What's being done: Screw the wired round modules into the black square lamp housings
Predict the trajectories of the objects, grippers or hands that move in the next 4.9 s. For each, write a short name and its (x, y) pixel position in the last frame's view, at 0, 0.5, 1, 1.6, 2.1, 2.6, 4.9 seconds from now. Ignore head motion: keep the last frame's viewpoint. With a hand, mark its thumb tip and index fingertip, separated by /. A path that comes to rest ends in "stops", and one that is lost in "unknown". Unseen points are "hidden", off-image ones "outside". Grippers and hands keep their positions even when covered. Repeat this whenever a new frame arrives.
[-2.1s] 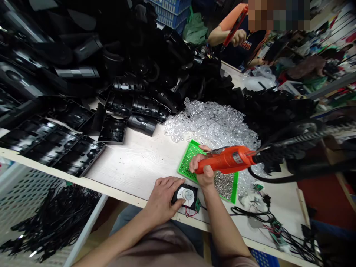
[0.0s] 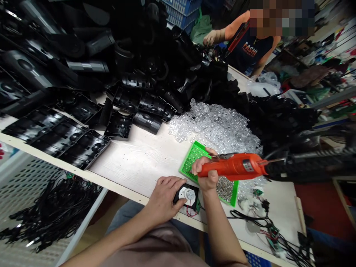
orange electric screwdriver: (233, 167) (224, 168) (273, 197) (239, 219) (227, 220) (232, 201) (258, 165)
left hand: (184, 199)/(188, 182) (183, 199)/(188, 181) (185, 200)/(188, 182) (184, 200)/(188, 182) (183, 201)/(187, 183) (188, 214)/(185, 181) outside
right hand: (212, 170)/(202, 160) (203, 172)/(198, 157) (250, 204)/(222, 160) (221, 227)/(203, 181) (206, 222)/(193, 202) (196, 201)/(206, 175) (39, 201)/(51, 199)

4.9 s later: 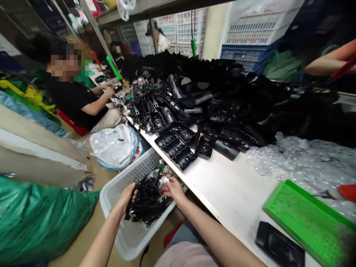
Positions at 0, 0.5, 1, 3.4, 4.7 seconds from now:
clear plastic lens: hidden hidden (266, 160) (293, 235) (293, 235)
right hand: (164, 177)/(164, 180) (235, 202)/(227, 197) (272, 153)/(265, 156) unknown

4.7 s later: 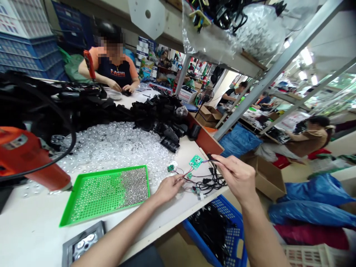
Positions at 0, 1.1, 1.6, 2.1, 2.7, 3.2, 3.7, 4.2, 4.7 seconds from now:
black square lamp housing: (84, 244) (84, 244) (84, 244) (84, 244) (86, 250) (86, 251) (88, 251) (88, 251) (93, 245)
round module with circuit board and power cord: (181, 185) (167, 191) (123, 239) outside (81, 253) (82, 253) (83, 253) (84, 253) (90, 248)
left hand: (186, 181)/(187, 178) (165, 193)/(161, 178) (119, 242)/(119, 234) outside outside/(73, 242) outside/(70, 244) (70, 260)/(74, 242) (75, 258)/(75, 243) (76, 255)/(76, 240)
right hand: (218, 163)/(213, 157) (217, 172)/(209, 163) (127, 266)/(131, 207) outside/(76, 262) (87, 260)/(75, 262) (91, 263)/(79, 260) (91, 263)/(82, 257) (88, 263)/(78, 258) (121, 259)/(131, 238)

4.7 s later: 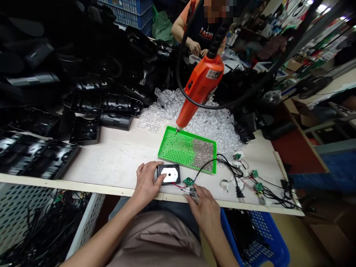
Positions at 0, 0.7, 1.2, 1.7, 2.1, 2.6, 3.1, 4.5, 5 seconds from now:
orange electric screwdriver: (199, 89) (199, 89) (199, 89) (215, 116) (231, 127) (209, 132) (190, 136) (207, 155) (222, 147)
left hand: (164, 174)/(163, 165) (160, 175)/(163, 162) (157, 176)/(160, 161) (170, 180)/(172, 165) (168, 178)/(170, 164) (167, 179)/(166, 163) (165, 177)/(167, 166) stops
right hand: (190, 195)/(195, 187) (180, 176)/(171, 177) (190, 168)/(188, 151) (179, 132)/(186, 113) (198, 132)/(201, 114) unknown

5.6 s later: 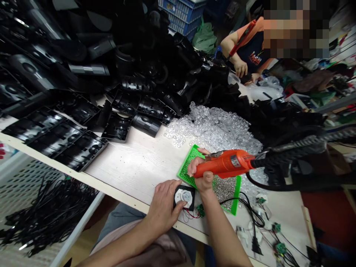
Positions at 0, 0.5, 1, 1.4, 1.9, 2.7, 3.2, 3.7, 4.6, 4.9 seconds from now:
orange electric screwdriver: (224, 165) (281, 195) (239, 200) (263, 206) (269, 225) (287, 236) (233, 207) (246, 212) (231, 169) (274, 226)
left hand: (184, 200)/(182, 183) (185, 201)/(183, 183) (184, 201)/(183, 184) (179, 204)/(181, 183) (175, 206)/(179, 205) (177, 205)/(178, 185) (177, 203)/(180, 184) stops
right hand: (207, 174)/(194, 172) (271, 211)/(232, 155) (221, 219)/(204, 168) (245, 232)/(214, 167) (258, 261)/(213, 172) (262, 258)/(226, 179) (205, 219)/(191, 186) (216, 212)/(198, 177) (216, 180)/(201, 152) (265, 242)/(224, 170)

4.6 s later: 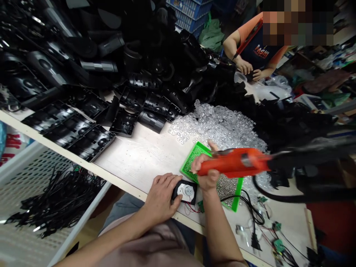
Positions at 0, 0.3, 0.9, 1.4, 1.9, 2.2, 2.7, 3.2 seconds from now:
orange electric screwdriver: (234, 163) (272, 214) (232, 206) (266, 209) (227, 159) (223, 161) (270, 214) (256, 214)
right hand: (218, 173)/(205, 147) (262, 227)/(226, 164) (210, 216)/(194, 184) (234, 208)/(209, 168) (213, 168)/(198, 156) (209, 168)/(197, 150) (253, 228)/(228, 174) (231, 216)/(215, 187)

